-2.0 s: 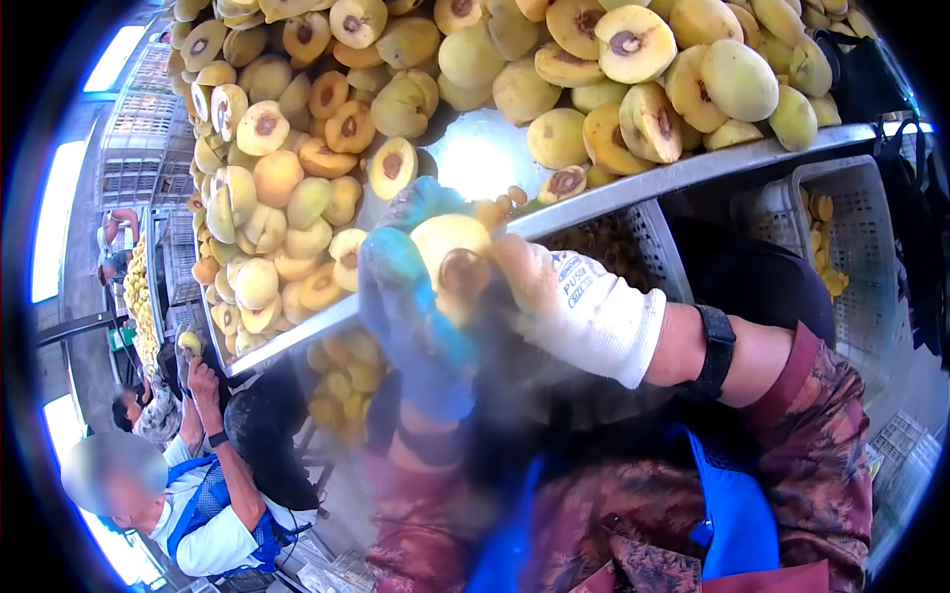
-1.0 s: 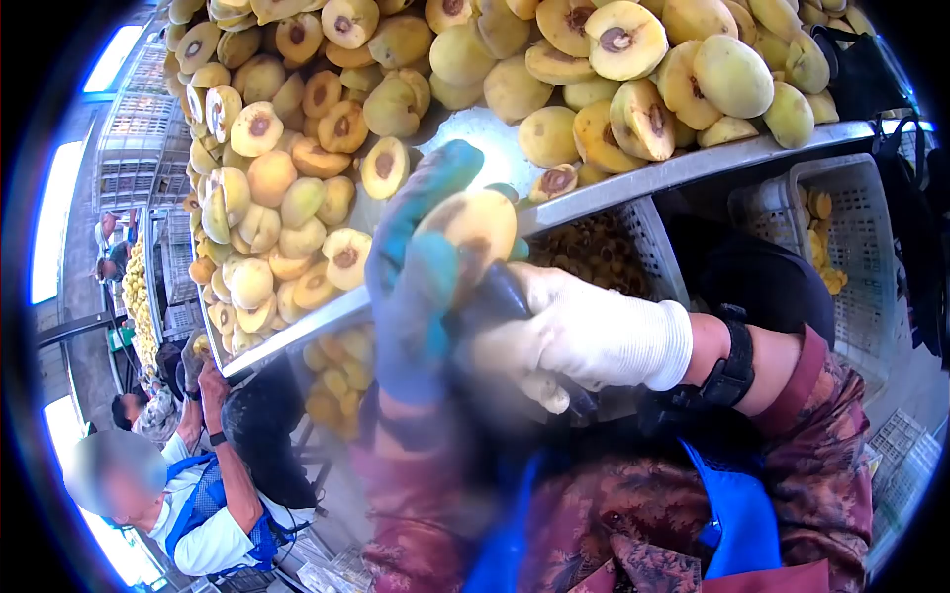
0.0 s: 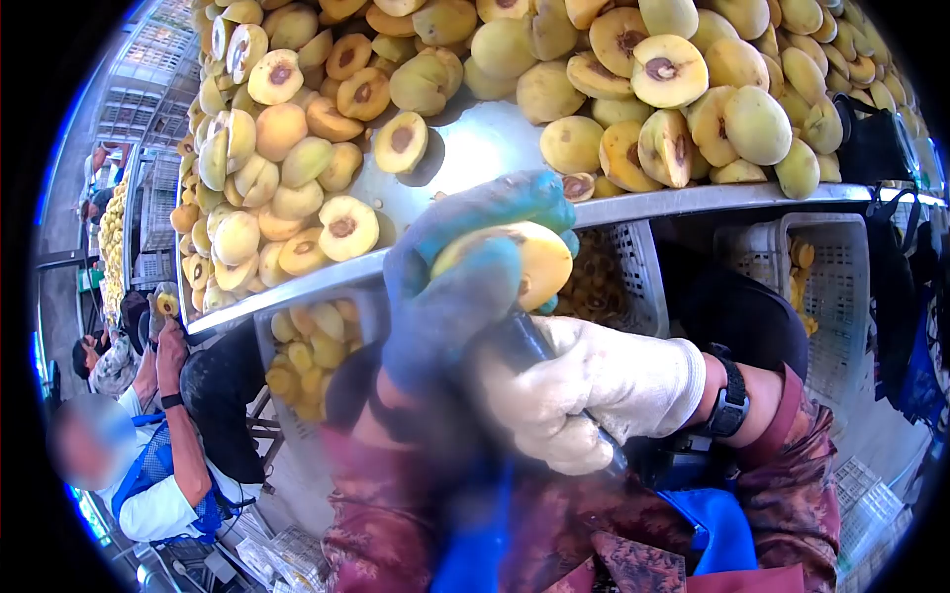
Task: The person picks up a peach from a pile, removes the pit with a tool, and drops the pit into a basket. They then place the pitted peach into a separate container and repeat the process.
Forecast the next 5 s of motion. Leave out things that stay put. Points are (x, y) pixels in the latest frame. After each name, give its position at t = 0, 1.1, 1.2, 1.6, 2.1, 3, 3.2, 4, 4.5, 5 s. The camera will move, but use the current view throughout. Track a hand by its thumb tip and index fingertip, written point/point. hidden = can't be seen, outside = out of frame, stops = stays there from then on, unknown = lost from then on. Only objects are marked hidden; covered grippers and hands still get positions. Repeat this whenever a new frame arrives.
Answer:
pitting tool with dark handle: (531, 353) hidden hidden (521, 307) (529, 202) (490, 259) (486, 273) (474, 304) (487, 322) (505, 339)
yellow peach half: (512, 262) (353, 319) hidden hidden hidden hidden hidden hidden hidden hidden
yellow peach half: (347, 227) (347, 227) (347, 227) (347, 227) (424, 192) (445, 240) (446, 249) (460, 263) (485, 276) (484, 273)
left hand: (499, 252)/(525, 184) (320, 279)/(326, 240) (293, 340)/(273, 309) (343, 228)/(307, 186) (429, 226)/(418, 158) (365, 216)/(436, 171) (433, 244)/(427, 188) (387, 259)/(425, 193) (428, 222)/(468, 200) (516, 292)/(526, 237)
right hand: (510, 397)/(559, 413) (542, 303)/(528, 282) (553, 311)/(537, 291) (548, 316)/(539, 292) (492, 243)/(506, 199) (481, 290)/(505, 253) (477, 300)/(494, 264) (471, 327)/(475, 287) (486, 357)/(488, 318) (494, 389)/(488, 340)

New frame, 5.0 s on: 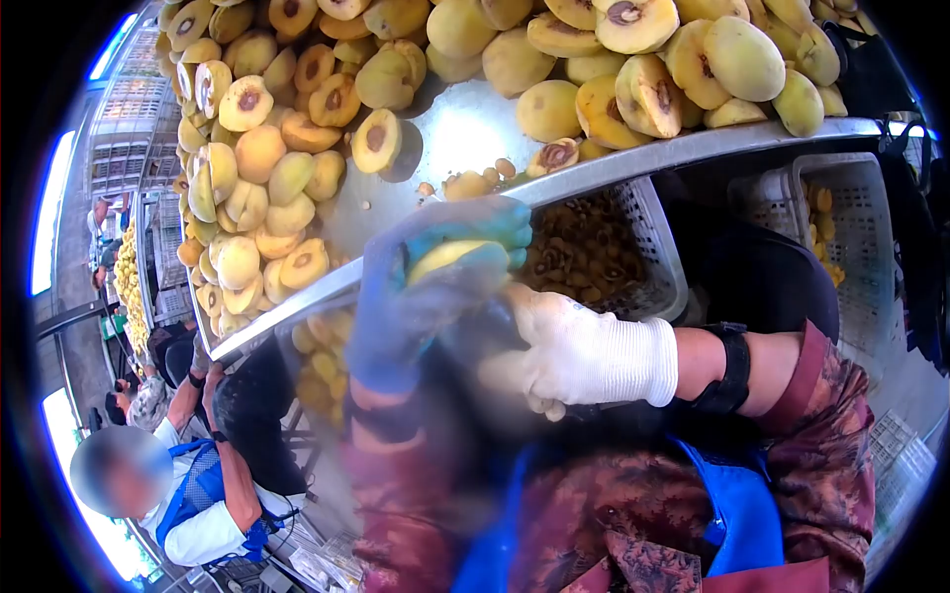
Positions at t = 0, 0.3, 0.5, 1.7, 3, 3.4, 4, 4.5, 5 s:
pitting tool with dark handle: (497, 326) (505, 338) (515, 344) hidden (489, 336) (453, 361) (443, 354) (435, 350) (450, 350)
yellow peach half: (456, 261) (458, 268) (448, 266) (429, 222) hidden hidden hidden hidden hidden
white plastic crate of pitted peaches: (322, 371) (322, 371) (322, 371) (322, 371) (397, 374) (394, 373) (410, 368) (413, 368) (377, 380)
left hand: (493, 276)/(501, 215) (496, 285)/(510, 228) (482, 264)/(498, 209) (403, 211)/(434, 156) (442, 455)/(436, 454) (439, 442)/(436, 441) (378, 453)/(362, 444) (374, 456)/(376, 453) (337, 330)/(311, 313)
right hand: (488, 381)/(483, 328) (487, 384)/(496, 357) (487, 399)/(531, 402) (536, 261)/(525, 243) (502, 344)/(469, 317) (463, 367)/(432, 342) (454, 366)/(425, 333) (443, 359)/(419, 328) (467, 359)/(426, 330)

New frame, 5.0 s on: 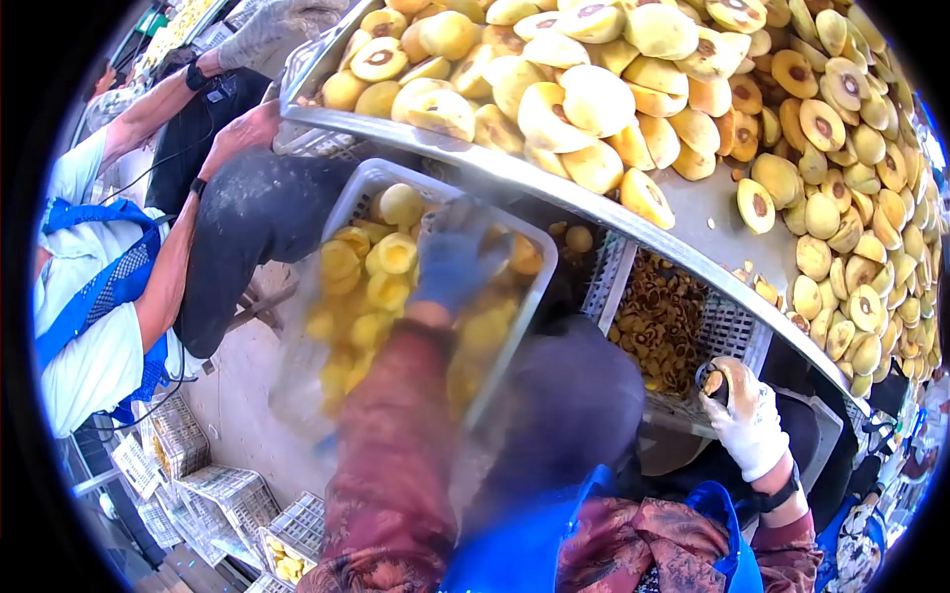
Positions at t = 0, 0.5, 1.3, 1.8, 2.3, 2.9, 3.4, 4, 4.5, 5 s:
pitting tool with dark handle: (715, 388) (730, 393) (721, 380) (717, 369) (712, 373) (730, 365) (754, 392) (742, 392) (736, 378) (724, 377)
white plastic crate of pitted peaches: (413, 311) (413, 311) (413, 311) (413, 311) (413, 311) (403, 282) (411, 289) (419, 303) (408, 305) (416, 300)
left hand: (503, 248)/(485, 203) (490, 316)/(476, 267) (506, 272)/(521, 260) (517, 269)/(524, 265) (508, 267)/(516, 254) (542, 266)/(540, 257) (543, 270)/(542, 259) (506, 276)/(507, 260) (521, 264)/(516, 259) (422, 202)/(402, 163)
right hand: (710, 400)/(720, 365) (725, 403)/(735, 371) (716, 389)/(723, 359) (712, 374)/(717, 349) (706, 375)/(712, 349) (728, 372)/(735, 342) (749, 393)/(761, 371) (737, 392)/(750, 370) (734, 389)/(740, 361) (722, 387)/(728, 356)

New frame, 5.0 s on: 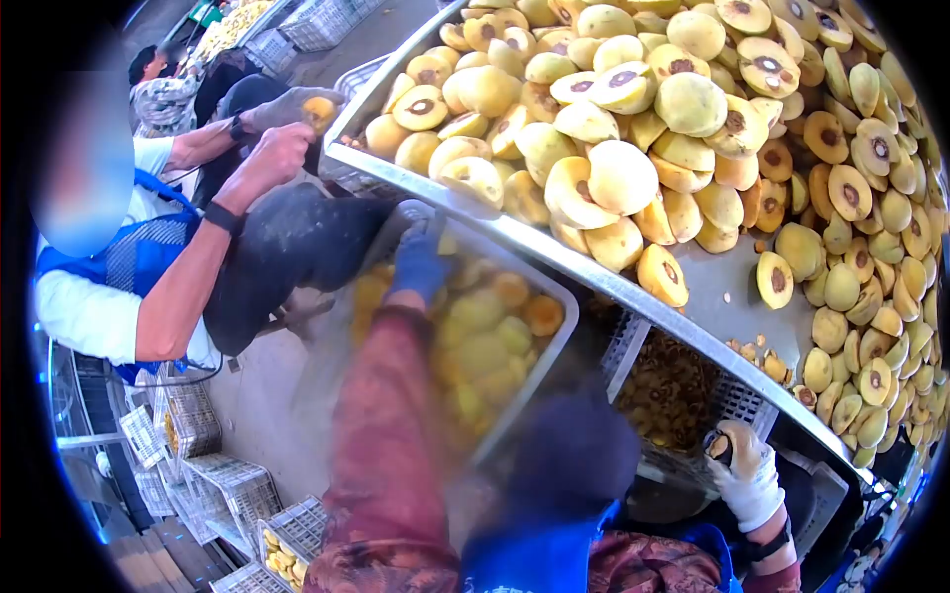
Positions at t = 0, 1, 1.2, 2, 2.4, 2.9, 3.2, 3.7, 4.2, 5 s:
pitting tool with dark handle: (720, 448) (718, 431) (714, 435) (742, 468) (742, 460) (743, 488) (735, 493) (831, 420) (849, 369) (812, 404)
yellow peach half: (773, 280) (773, 280) (773, 280) (773, 280) (773, 280) (773, 280) (773, 280) (773, 280) (832, 338) (837, 392)
left hand: (455, 249)/(439, 209) (532, 311)/(508, 279) (545, 302)/(524, 273) (527, 316)/(516, 285) (521, 372)/(526, 354) (509, 361)/(502, 322) (494, 333)/(472, 287) (799, 300)/(792, 245) (832, 359)/(838, 323) (868, 355)/(856, 351)
right hand: (717, 456)/(726, 428) (713, 439)/(720, 408) (710, 436)/(718, 412) (737, 474)/(746, 446) (734, 469)/(744, 438) (735, 492)/(752, 466) (721, 508)/(740, 472) (814, 438)/(834, 410) (844, 371)/(844, 355) (802, 422)/(818, 397)

